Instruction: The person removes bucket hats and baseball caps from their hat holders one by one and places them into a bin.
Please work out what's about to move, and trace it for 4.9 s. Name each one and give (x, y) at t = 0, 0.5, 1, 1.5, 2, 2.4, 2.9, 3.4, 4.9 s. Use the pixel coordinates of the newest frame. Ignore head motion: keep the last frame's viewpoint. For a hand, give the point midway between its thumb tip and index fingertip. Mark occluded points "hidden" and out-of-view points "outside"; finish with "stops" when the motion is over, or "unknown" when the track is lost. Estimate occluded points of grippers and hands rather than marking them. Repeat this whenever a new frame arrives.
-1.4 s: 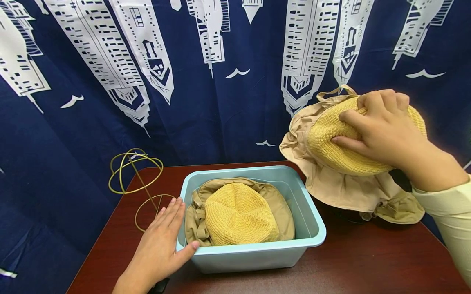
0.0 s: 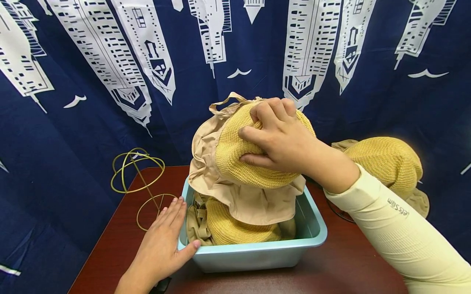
yellow knit bucket hat with beige ruffled brim: (250, 159) (240, 173) (251, 178) (241, 182) (243, 181) (242, 185) (236, 195) (231, 208) (241, 212)
right hand: (249, 148) (241, 173) (242, 221) (256, 168) (272, 143) (256, 169) (243, 199) (239, 221) (213, 199)

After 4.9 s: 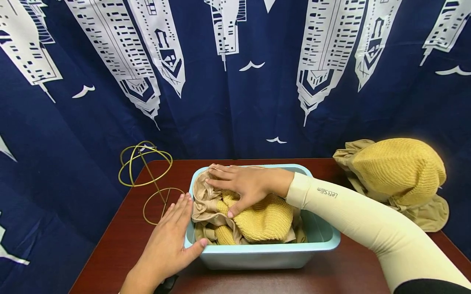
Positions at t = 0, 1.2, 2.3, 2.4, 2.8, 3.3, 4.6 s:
yellow knit bucket hat with khaki brim and bow: (395, 176) (395, 176) (395, 176) (395, 176) (395, 176) (410, 180) (433, 169)
right hand: (222, 197) (287, 156) (386, 159) (386, 160) (386, 162) (387, 162) (393, 148)

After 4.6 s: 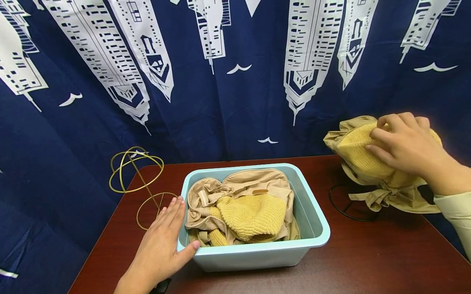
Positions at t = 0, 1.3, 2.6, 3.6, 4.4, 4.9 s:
yellow knit bucket hat with khaki brim and bow: (381, 160) (387, 150) (242, 157) (241, 188) (239, 188) (231, 193)
right hand: (375, 144) (379, 131) (246, 144) (225, 204) (237, 173) (232, 192)

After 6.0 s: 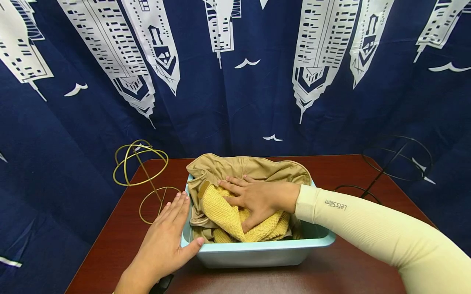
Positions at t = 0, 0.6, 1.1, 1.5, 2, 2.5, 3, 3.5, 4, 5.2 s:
yellow knit bucket hat with khaki brim and bow: (245, 201) (244, 204) (242, 204) (241, 204) (244, 200) (246, 199) (245, 200) (242, 204) (240, 208) (240, 217)
right hand: (236, 214) (235, 217) (234, 218) (233, 219) (233, 198) (230, 162) (228, 169) (229, 192) (225, 211) (227, 222)

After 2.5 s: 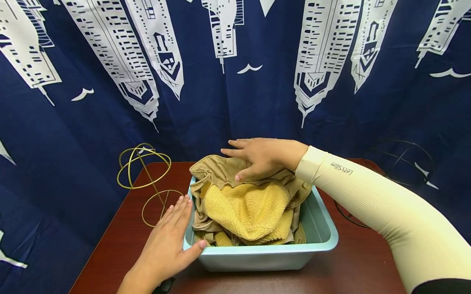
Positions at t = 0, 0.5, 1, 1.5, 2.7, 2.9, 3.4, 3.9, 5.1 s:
yellow knit bucket hat with khaki brim and bow: (248, 203) (247, 203) (244, 207) (242, 211) (242, 220) (244, 217) (248, 212) stops
left hand: (205, 221) (205, 221) (205, 221) (204, 221) (203, 222) (203, 221) (189, 218) (162, 213) (194, 221)
right hand: (233, 165) (231, 173) (231, 195) (227, 213) (229, 225) (230, 217) (290, 160) (344, 187) (283, 163)

